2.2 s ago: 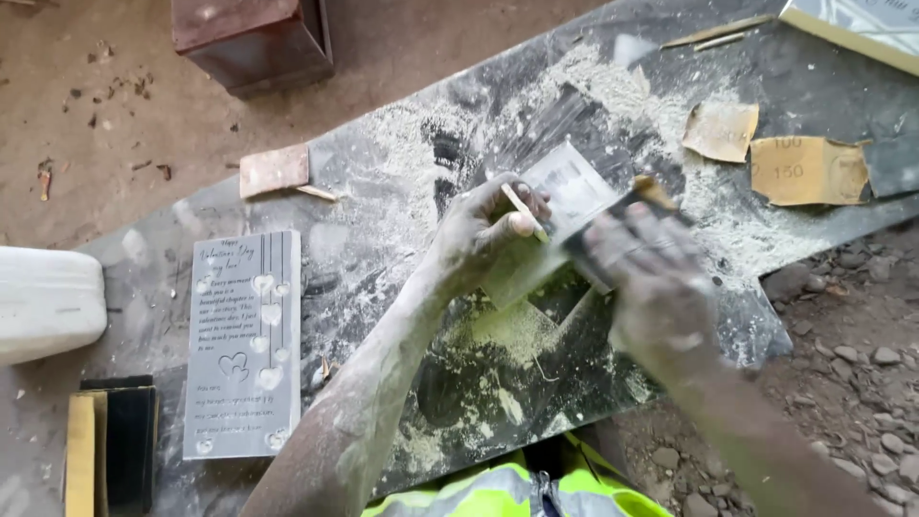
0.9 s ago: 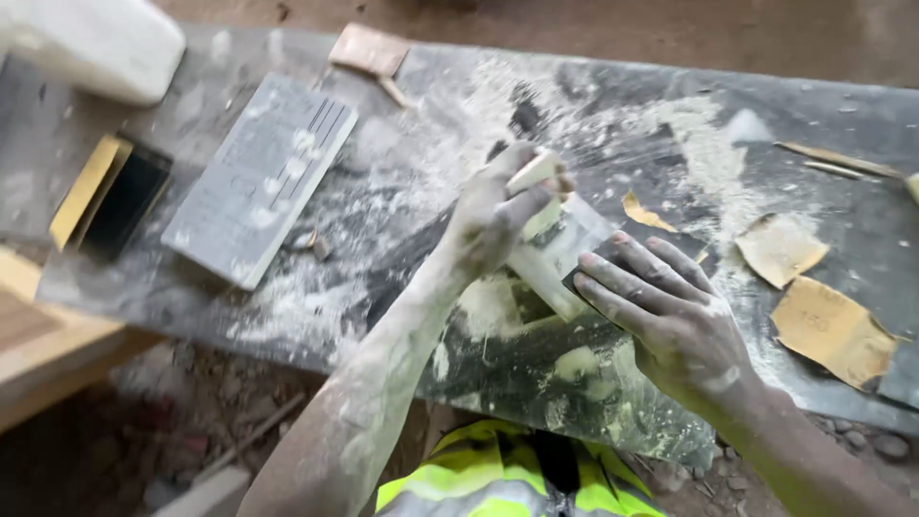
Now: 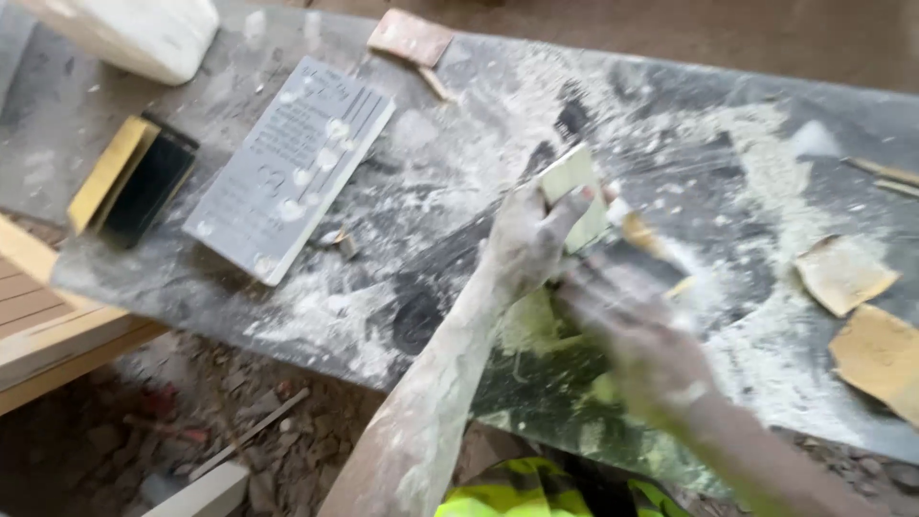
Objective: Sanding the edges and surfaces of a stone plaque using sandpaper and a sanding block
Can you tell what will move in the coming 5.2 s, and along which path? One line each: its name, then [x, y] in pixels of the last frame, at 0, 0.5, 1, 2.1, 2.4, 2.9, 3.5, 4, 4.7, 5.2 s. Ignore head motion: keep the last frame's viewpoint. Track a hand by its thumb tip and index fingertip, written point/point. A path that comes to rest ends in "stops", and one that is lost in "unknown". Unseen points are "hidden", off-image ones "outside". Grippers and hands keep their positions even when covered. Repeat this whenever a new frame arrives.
gray stone plaque with white stand: [592, 244] [593, 243] [602, 227] [607, 225] [598, 225] [599, 236] [599, 240] [599, 241] [612, 258] [606, 259]
folded black sandpaper with yellow backing: [632, 270] [670, 234] [605, 276] [646, 278] [633, 278] [694, 261] [664, 295] [619, 294] [834, 259] [647, 264]
left hand: [599, 189]/[609, 190] [584, 181]/[599, 191] [581, 175]/[599, 178] [591, 177]/[608, 187] [598, 178]/[605, 187] [583, 181]/[601, 191] [588, 175]/[608, 185] [590, 177]/[604, 187] [662, 219]/[657, 198] [677, 203]/[649, 204]
right hand: [632, 314]/[578, 275] [635, 312]/[601, 265] [606, 322]/[574, 274] [629, 336]/[606, 296] [582, 372]/[549, 319] [666, 360]/[607, 288] [645, 381]/[601, 311] [641, 359]/[582, 284] [853, 257]/[844, 239] [621, 318]/[606, 301]

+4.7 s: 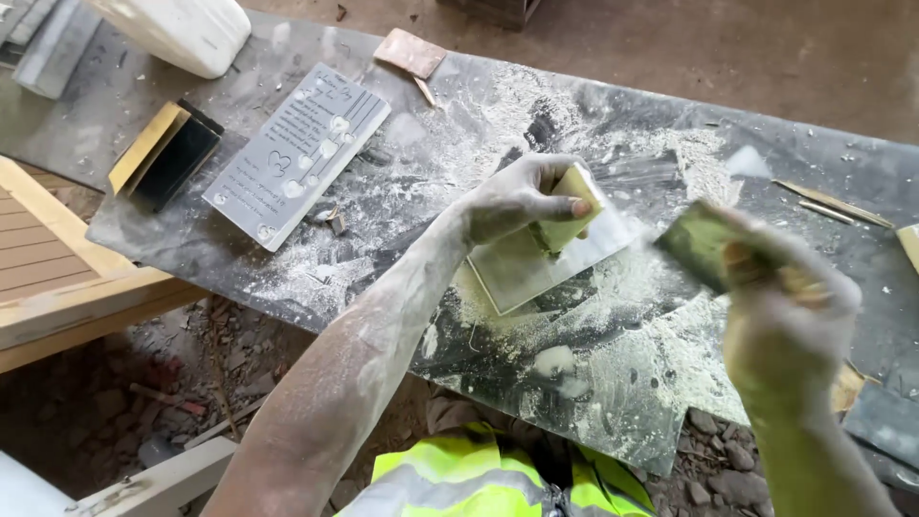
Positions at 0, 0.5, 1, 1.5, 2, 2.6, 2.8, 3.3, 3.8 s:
folded black sandpaper with yellow backing: [711, 247] [588, 257] [579, 262] [530, 282] [545, 281] [541, 282] [615, 247] [589, 258] [645, 238]
left hand: [584, 210]/[592, 198] [600, 199]/[583, 202] [598, 199]/[578, 205] [592, 197]/[577, 202] [589, 198]/[570, 206] [583, 193]/[574, 194] [588, 198]/[570, 207] [587, 196]/[570, 202] [604, 228]/[579, 196]
right hand: [721, 244]/[720, 232] [565, 303]/[550, 286] [561, 291]/[532, 286] [528, 313]/[508, 293] [517, 338]/[508, 309] [542, 305]/[529, 274] [568, 304]/[562, 277] [566, 324]/[574, 280] [626, 252]/[616, 241]

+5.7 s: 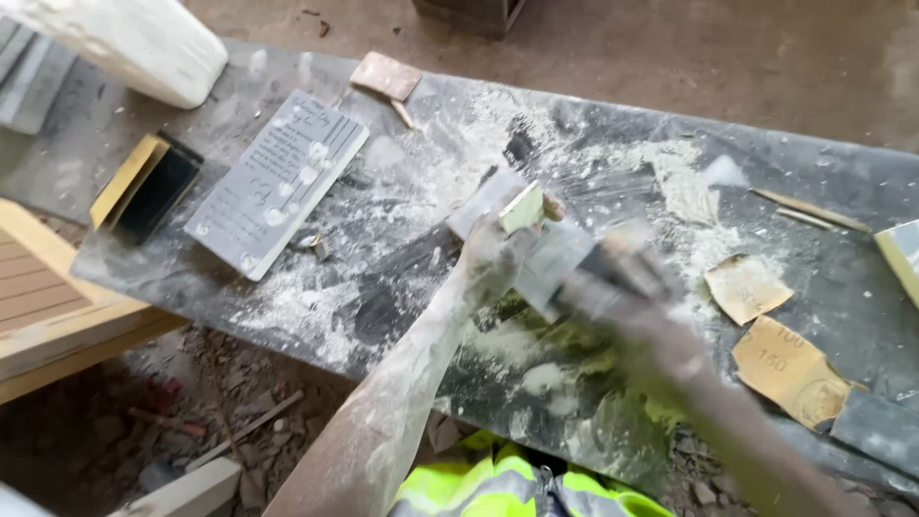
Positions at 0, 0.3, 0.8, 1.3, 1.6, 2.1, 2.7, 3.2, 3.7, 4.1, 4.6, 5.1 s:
gray stone plaque with white stand: [527, 241] [519, 227] [526, 248] [568, 176] [531, 218] [543, 248] [569, 233] [570, 243] [572, 236] [574, 233] [580, 241] [574, 233]
folded black sandpaper with yellow backing: [610, 270] [584, 273] [700, 319] [648, 350] [567, 261] [585, 298] [530, 290] [542, 306] [516, 286] [500, 275] [532, 311] [528, 284]
left hand: [539, 226]/[562, 219] [543, 205]/[559, 198] [535, 189]/[528, 191] [503, 224]/[514, 196] [510, 286]/[504, 253] [518, 240]/[534, 234] [501, 226]/[535, 217] [485, 235]/[518, 225] [482, 227]/[528, 210] [489, 227]/[514, 197] [487, 222]/[517, 198] [489, 219]/[517, 199]
right hand: [631, 322]/[568, 272] [587, 316]/[534, 282] [739, 299]/[741, 274] [668, 322]/[670, 311] [569, 269]/[562, 248] [564, 277]/[582, 257] [501, 375]/[544, 272] [571, 337]/[556, 261] [529, 320]/[533, 242] [523, 335]/[516, 237] [539, 325]/[540, 249] [541, 343]/[550, 245]

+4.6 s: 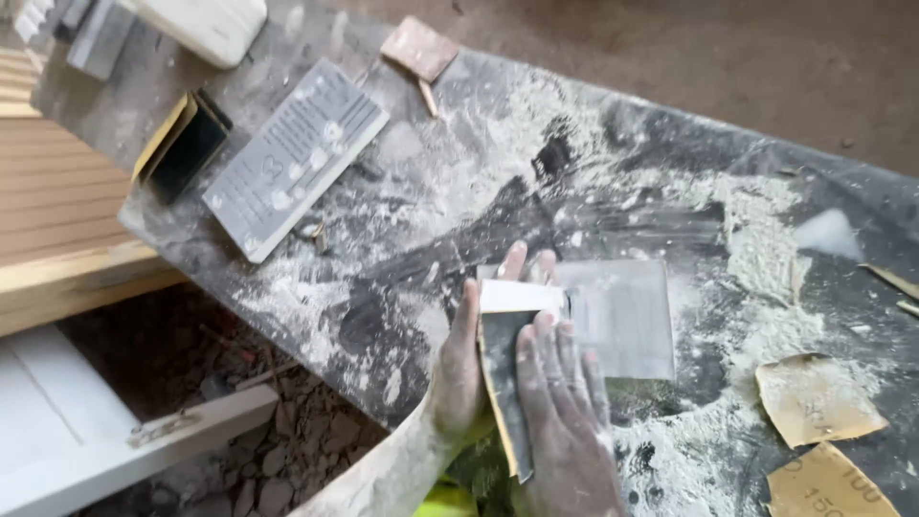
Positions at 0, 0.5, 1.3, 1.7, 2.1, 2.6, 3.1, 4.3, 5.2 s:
gray stone plaque with white stand: [582, 316] [575, 305] [571, 303] [576, 309] [585, 308] [575, 309] [565, 302] [581, 297] [580, 316]
folded black sandpaper with yellow backing: [510, 381] [518, 342] [518, 369] [526, 375] [522, 337] [569, 418] [586, 380] [507, 319] [490, 338]
left hand: [463, 278]/[522, 240] [462, 278]/[522, 240] [460, 274]/[524, 240] [470, 294]/[520, 257] [468, 289]/[531, 254] [467, 289]/[523, 250] [462, 285]/[520, 259] [460, 279]/[515, 246] [466, 281]/[536, 256]
right hand: [520, 392]/[533, 311] [523, 407]/[549, 306] [520, 391]/[547, 317] [523, 396]/[553, 311] [533, 384]/[555, 304] [567, 463]/[577, 370] [587, 407]/[585, 331] [520, 372]/[529, 280] [504, 379]/[494, 291]

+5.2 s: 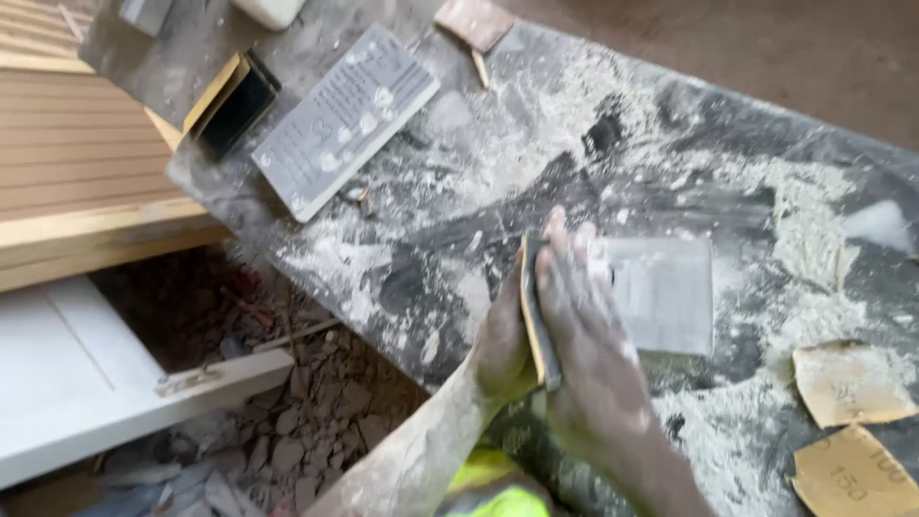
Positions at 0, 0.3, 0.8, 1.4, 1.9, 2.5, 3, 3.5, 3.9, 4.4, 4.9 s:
gray stone plaque with white stand: [629, 293] [634, 290] [623, 298] [630, 297] [626, 301] [614, 293] [619, 303] [614, 296] [551, 292] [566, 286] [570, 288]
folded black sandpaper with yellow backing: [538, 309] [544, 274] [544, 355] [545, 308] [539, 323] [629, 365] [562, 372] [801, 349] [617, 298] [608, 333] [633, 252]
left hand: [522, 251]/[587, 234] [535, 275]/[579, 238] [525, 263]/[593, 264] [550, 292]/[570, 247] [525, 282]/[579, 295] [552, 295]/[546, 238] [556, 297]/[582, 275] [632, 289]/[619, 245] [635, 293]/[624, 244] [616, 305]/[654, 264] [635, 278]/[643, 255]
right hand: [546, 349]/[548, 263] [527, 356]/[544, 264] [535, 383]/[553, 288] [532, 368]/[553, 272] [532, 356]/[550, 267] [612, 429]/[638, 329] [589, 424]/[586, 310] [772, 383]/[796, 283] [659, 329]/[587, 281] [658, 368]/[570, 318] [675, 328]/[572, 285]

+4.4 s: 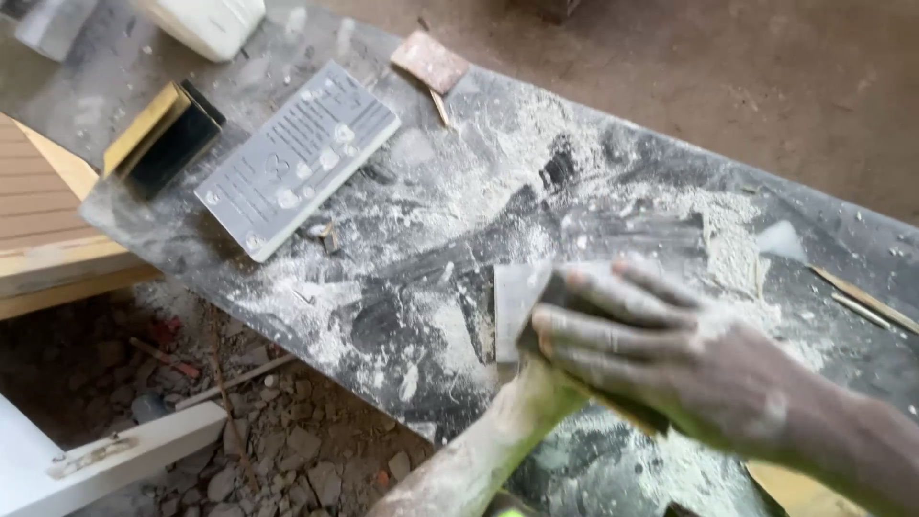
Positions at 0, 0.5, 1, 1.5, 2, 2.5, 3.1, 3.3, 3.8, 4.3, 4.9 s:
gray stone plaque with white stand: [538, 299] [538, 301] [585, 309] [603, 292] [582, 274] [589, 274] [581, 277] [592, 272] stops
folded black sandpaper with yellow backing: [582, 337] [598, 264] [741, 246] [782, 362] [663, 337] [545, 315] [507, 348] [522, 338] [551, 313] [669, 401] [505, 354]
left hand: [585, 312]/[613, 272] [595, 287]/[601, 265] [616, 316]/[606, 262] [595, 288]/[565, 273] [527, 301]/[522, 294] [522, 318]/[534, 309] [511, 332]/[538, 288] [516, 319]/[540, 302] [516, 322]/[545, 299] [538, 311]/[543, 304] [536, 311]/[555, 301]
right hand: [625, 366]/[550, 327] [636, 328]/[551, 297] [743, 283]/[720, 182] [746, 387]/[776, 325] [659, 368]/[671, 316] [582, 364]/[552, 281] [548, 370]/[524, 300] [561, 370]/[537, 292] [586, 359]/[559, 267] [629, 392]/[631, 325] [554, 377]/[520, 297]

